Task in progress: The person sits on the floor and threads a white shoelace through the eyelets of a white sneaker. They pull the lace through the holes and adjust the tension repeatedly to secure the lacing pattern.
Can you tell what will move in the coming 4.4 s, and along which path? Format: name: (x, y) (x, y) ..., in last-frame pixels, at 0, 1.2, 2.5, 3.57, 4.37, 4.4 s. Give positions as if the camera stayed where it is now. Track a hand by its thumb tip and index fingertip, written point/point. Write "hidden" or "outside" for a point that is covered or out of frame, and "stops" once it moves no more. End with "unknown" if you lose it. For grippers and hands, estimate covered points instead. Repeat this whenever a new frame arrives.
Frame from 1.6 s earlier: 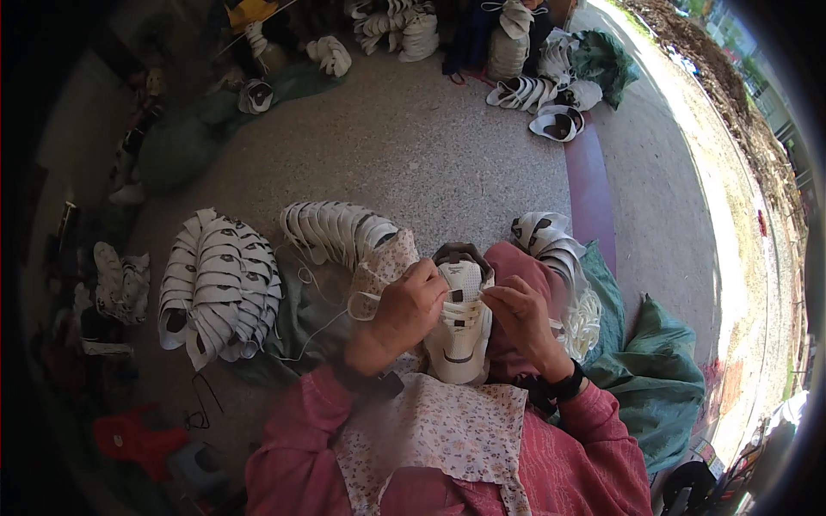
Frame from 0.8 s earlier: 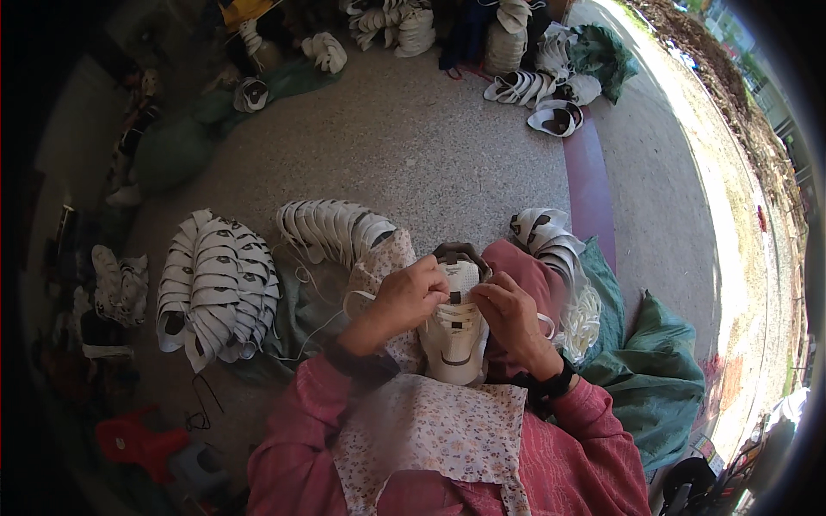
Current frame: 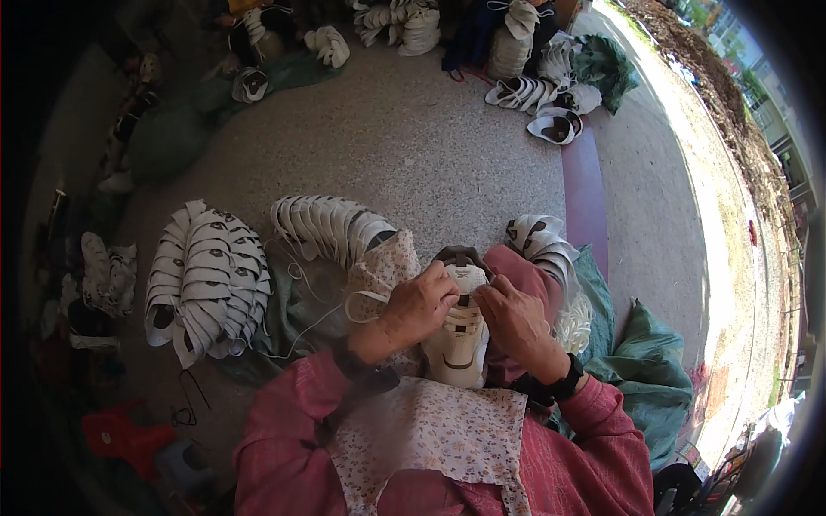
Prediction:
white shoelace: (461, 315) (477, 302) (459, 314) (479, 301) (450, 304) (450, 303)
left hand: (454, 301)/(452, 294) (453, 288)/(461, 257) (449, 301)/(470, 255) (448, 300)/(447, 294) (257, 288)/(251, 277) (276, 286)/(269, 272)
right hand: (482, 306)/(482, 299) (596, 283)/(586, 275) (476, 308)/(473, 301) outside (500, 322)/(500, 316) (500, 314)/(500, 308)

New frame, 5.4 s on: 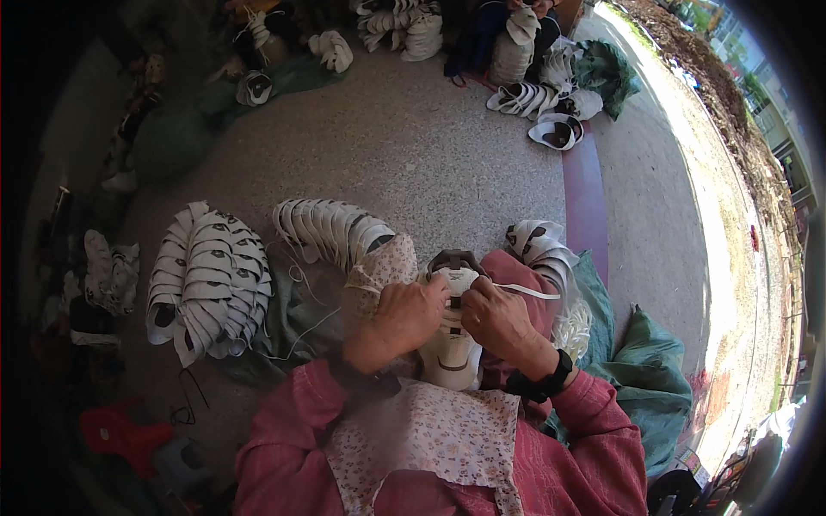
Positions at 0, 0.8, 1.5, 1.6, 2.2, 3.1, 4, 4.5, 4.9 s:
white shoelace: (453, 315) (455, 312) (449, 304) (448, 302) (453, 306) (471, 305) (472, 314) stops
left hand: (448, 298)/(437, 292) (447, 313)/(449, 307) (349, 275)/(355, 255) (348, 285)/(353, 270) (310, 278)/(311, 262) (467, 289)/(471, 280) (475, 304)/(477, 295) stops
right hand: (470, 309)/(471, 306) (467, 318)/(466, 311) (494, 295)/(488, 287) (498, 288)/(491, 278) (564, 303)/(556, 297) (570, 281)/(563, 278) (495, 310)/(491, 311) (495, 307)/(490, 288) (492, 309)/(490, 291)

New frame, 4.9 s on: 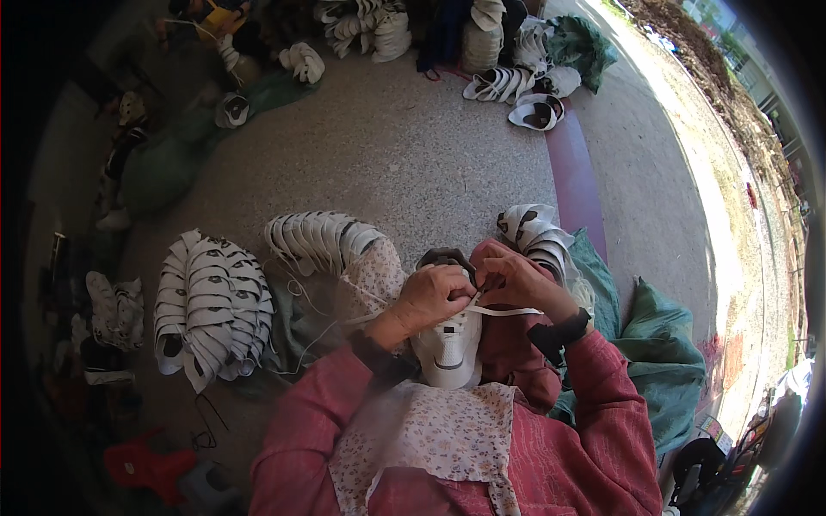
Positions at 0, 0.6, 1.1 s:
white shoelace: (467, 308) (463, 303) (437, 301)
left hand: (467, 298)/(468, 292) (456, 287)/(454, 284) (269, 236)/(263, 234)

